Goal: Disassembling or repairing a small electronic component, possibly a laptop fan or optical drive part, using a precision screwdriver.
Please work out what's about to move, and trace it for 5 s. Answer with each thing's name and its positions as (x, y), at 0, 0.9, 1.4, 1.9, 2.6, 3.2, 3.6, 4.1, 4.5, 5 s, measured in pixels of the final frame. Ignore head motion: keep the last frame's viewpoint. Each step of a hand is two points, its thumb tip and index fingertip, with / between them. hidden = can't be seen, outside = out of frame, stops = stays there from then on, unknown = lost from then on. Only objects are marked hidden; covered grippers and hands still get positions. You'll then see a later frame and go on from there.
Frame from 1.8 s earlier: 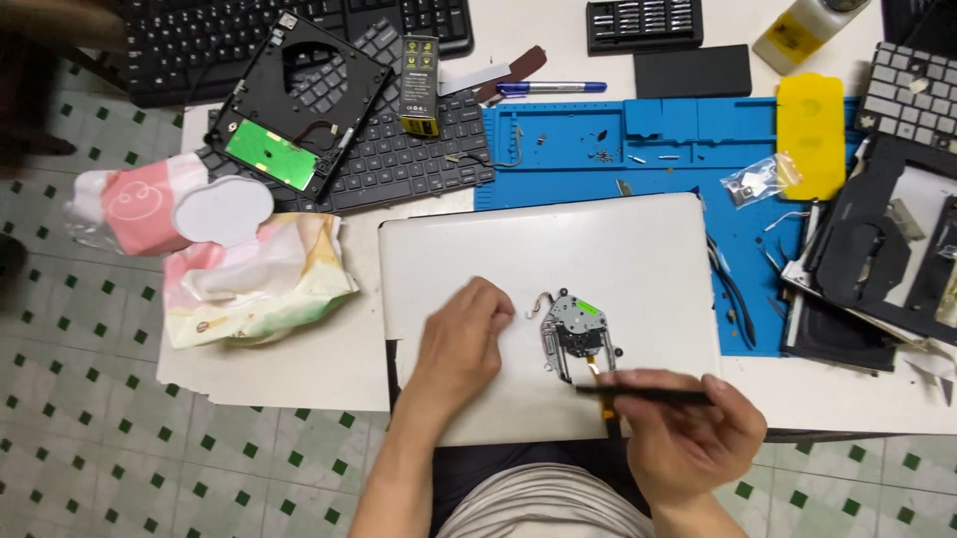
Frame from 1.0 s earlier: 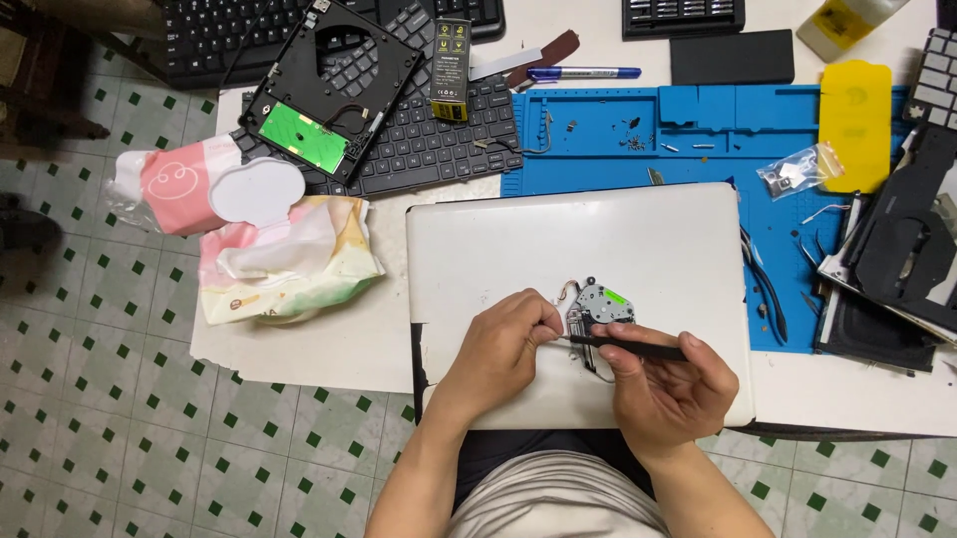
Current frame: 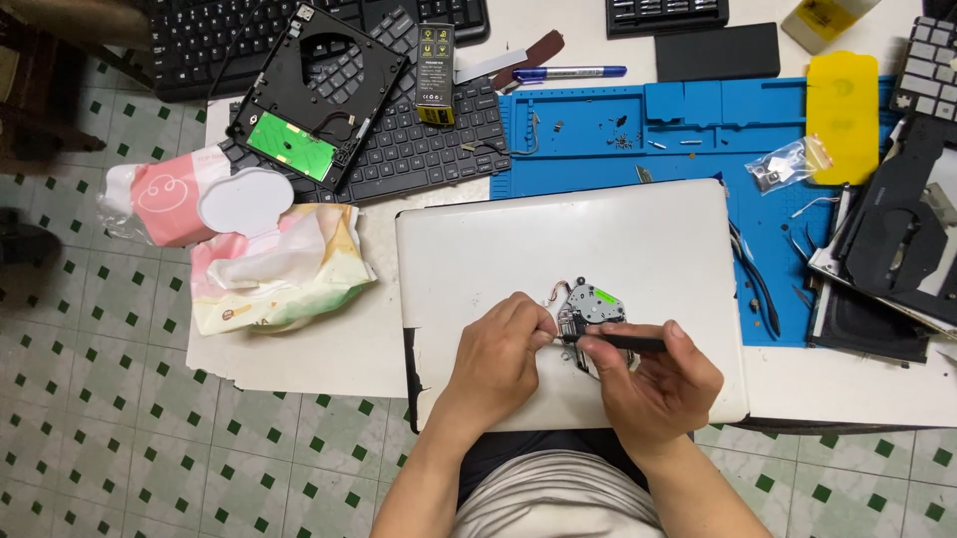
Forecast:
black precision screwdriver: (618, 342) (615, 363) (614, 368) (617, 367) (621, 364) (615, 329) (614, 322) (608, 323) (600, 324) (590, 318)
left hand: (535, 330)/(545, 334) (538, 333)/(546, 343) (537, 332)/(546, 342) (539, 334)/(548, 344) (550, 336)/(554, 345) (566, 319)/(564, 325) (559, 317)/(560, 311) (545, 327)/(536, 317) (544, 325)/(538, 318) (561, 343)/(543, 327)
right hand: (589, 342)/(667, 338) (598, 365)/(679, 368) (594, 370)/(673, 378) (602, 371)/(675, 373) (614, 369)/(658, 363) (597, 333)/(651, 312) (600, 323)/(648, 297) (595, 325)/(639, 304) (589, 328)/(629, 309) (573, 323)/(601, 310)

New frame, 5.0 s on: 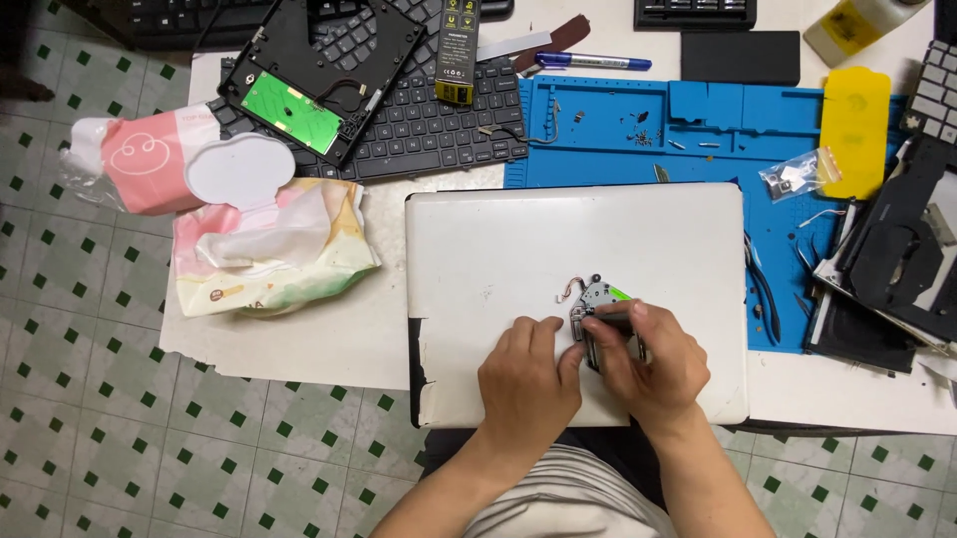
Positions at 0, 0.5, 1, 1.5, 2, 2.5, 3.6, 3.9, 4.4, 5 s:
black precision screwdriver: (616, 318) (609, 324) (601, 322) (598, 321) (600, 311) (598, 319) (615, 326) (672, 330) (705, 322) (718, 333)
left hand: (577, 341)/(558, 323) (580, 347)/(566, 329) (576, 334)/(560, 328) (573, 336)/(561, 324) (575, 338)/(561, 328) (575, 340)/(562, 327) (577, 346)/(566, 326) (575, 346)/(572, 330) (650, 353)/(588, 318) (624, 349)/(608, 306)
right hand: (594, 321)/(634, 311) (599, 331)/(633, 329) (590, 328)/(623, 325) (603, 329)/(613, 324) (590, 328)/(624, 306) (581, 327)/(620, 320) (607, 333)/(642, 327) (652, 332)/(725, 333) (696, 327)/(761, 301) (685, 331)/(783, 335)

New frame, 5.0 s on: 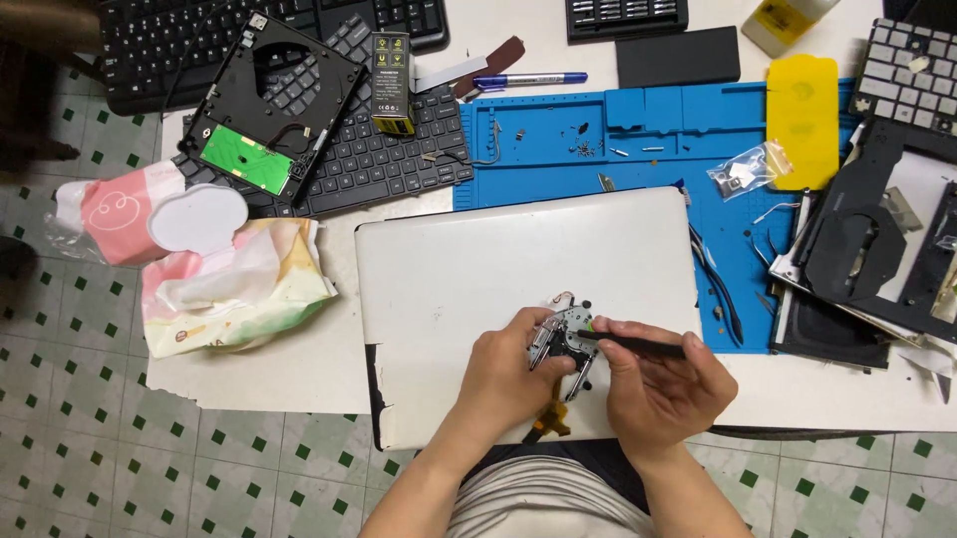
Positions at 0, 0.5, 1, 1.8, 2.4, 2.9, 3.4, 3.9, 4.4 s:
black precision screwdriver: (632, 344) (619, 332) (620, 329) (620, 327) (616, 327) (619, 328) (602, 327) (593, 317) (588, 321)
left hand: (569, 361)/(555, 319) (565, 357)/(556, 335) stops
right hand: (609, 343)/(686, 344) (597, 337)/(674, 327) (596, 335)/(663, 316) (591, 329)/(670, 316) (592, 324)/(670, 317) (591, 324)/(670, 316) (583, 333)/(647, 312) (569, 330)/(624, 299) (571, 326)/(608, 306)

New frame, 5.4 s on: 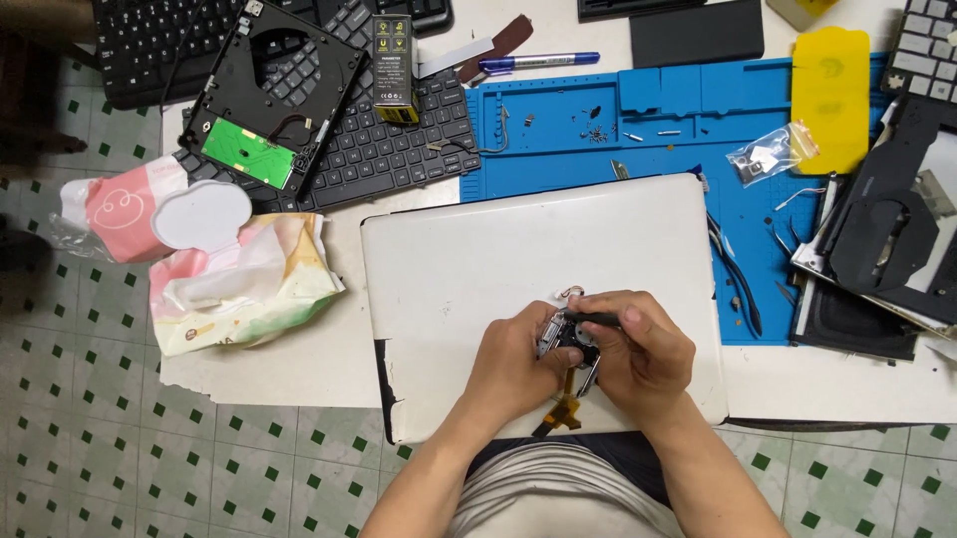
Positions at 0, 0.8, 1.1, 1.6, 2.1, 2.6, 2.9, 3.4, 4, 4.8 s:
black precision screwdriver: (598, 317) (613, 316) (668, 325) (678, 358) (647, 361) (629, 358) (629, 355) (630, 349) (632, 346) (571, 360)
optical drive laser mechanism with ribbon cable: (568, 338) (572, 335) (575, 330) (565, 323) (550, 325) (551, 330) (549, 331) (551, 328) (549, 325) (542, 325)
left hand: (580, 356)/(565, 333) (578, 355)/(568, 329) (548, 328)/(563, 321) (532, 345)/(551, 303) (519, 354)/(538, 309) stops
right hand: (585, 321)/(615, 309) (592, 322)/(643, 299) (655, 328)/(737, 308) (669, 362)/(742, 338) (645, 368)/(705, 333) (625, 366)/(680, 326) (626, 358)/(689, 315) (625, 353)/(684, 309) (632, 347)/(686, 306) (568, 364)/(560, 329)

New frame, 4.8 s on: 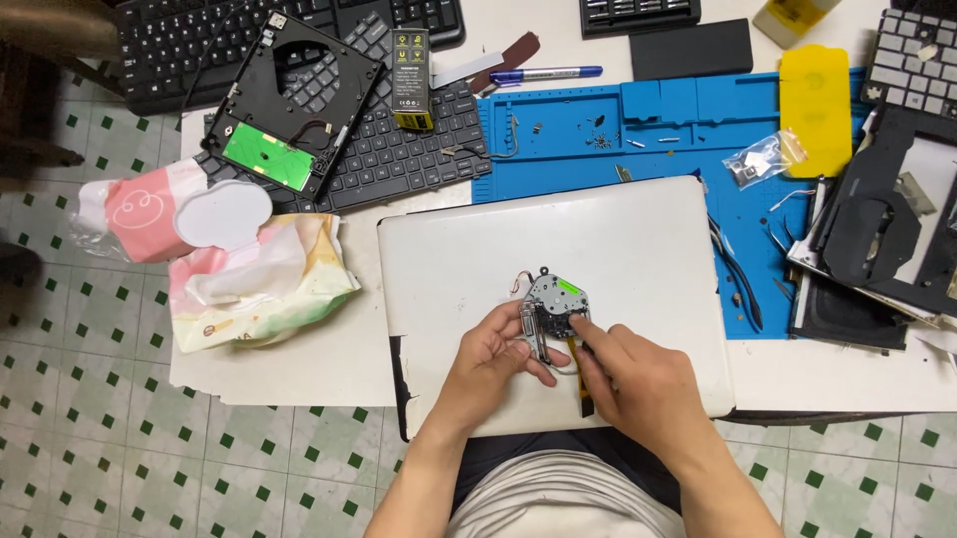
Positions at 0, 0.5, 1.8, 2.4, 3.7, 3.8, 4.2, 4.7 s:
black precision screwdriver: (585, 348) (581, 348) (589, 347) (629, 321) (623, 323) (620, 321) (611, 300) (596, 292)
right hand: (582, 353)/(574, 319) (578, 350)/(567, 314) (580, 344)/(568, 320) (631, 331)/(606, 293) (591, 321)/(622, 315) (592, 320)/(623, 314) (587, 304)/(610, 291) (575, 311)/(636, 276)

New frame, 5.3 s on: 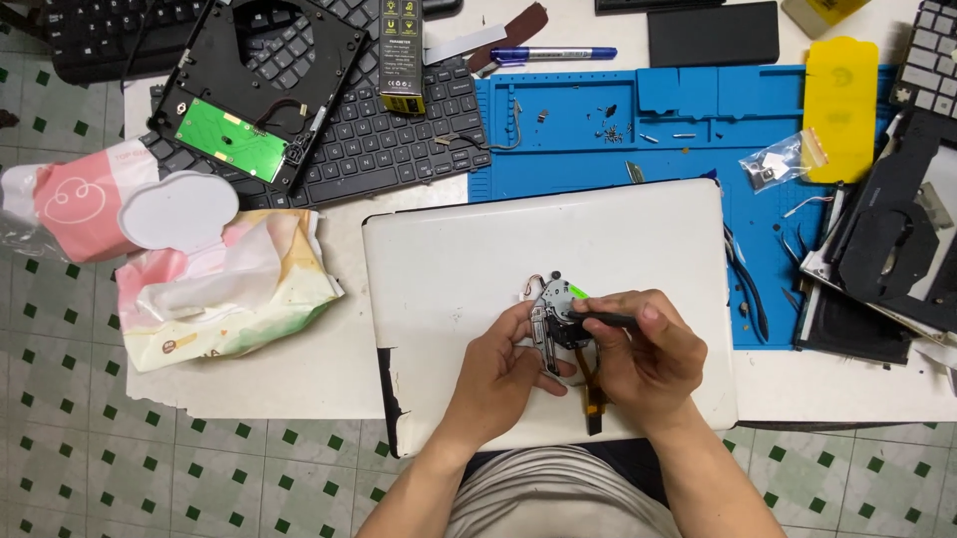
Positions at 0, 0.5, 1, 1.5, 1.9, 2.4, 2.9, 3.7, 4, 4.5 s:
black precision screwdriver: (607, 318) (604, 316) (606, 310) (603, 314) (638, 339) (689, 376) (750, 421) (776, 367) (762, 365) (773, 358)
left hand: (537, 353)/(544, 301) (533, 353)/(548, 303) (534, 353)/(539, 300) (530, 353)/(542, 305) (539, 355)/(541, 300) (552, 353)/(520, 301) (676, 392)/(675, 391) (635, 148)/(660, 151) (625, 129)/(651, 126) (619, 136)/(613, 154)
right hand: (599, 322)/(646, 308) (586, 320)/(632, 301) (604, 314)/(637, 304) (593, 315)/(628, 297) (657, 393)/(626, 362) (643, 510)/(601, 479) (708, 420)/(833, 420) (806, 387)/(798, 352) (772, 389)/(770, 344) (857, 374)/(773, 336)

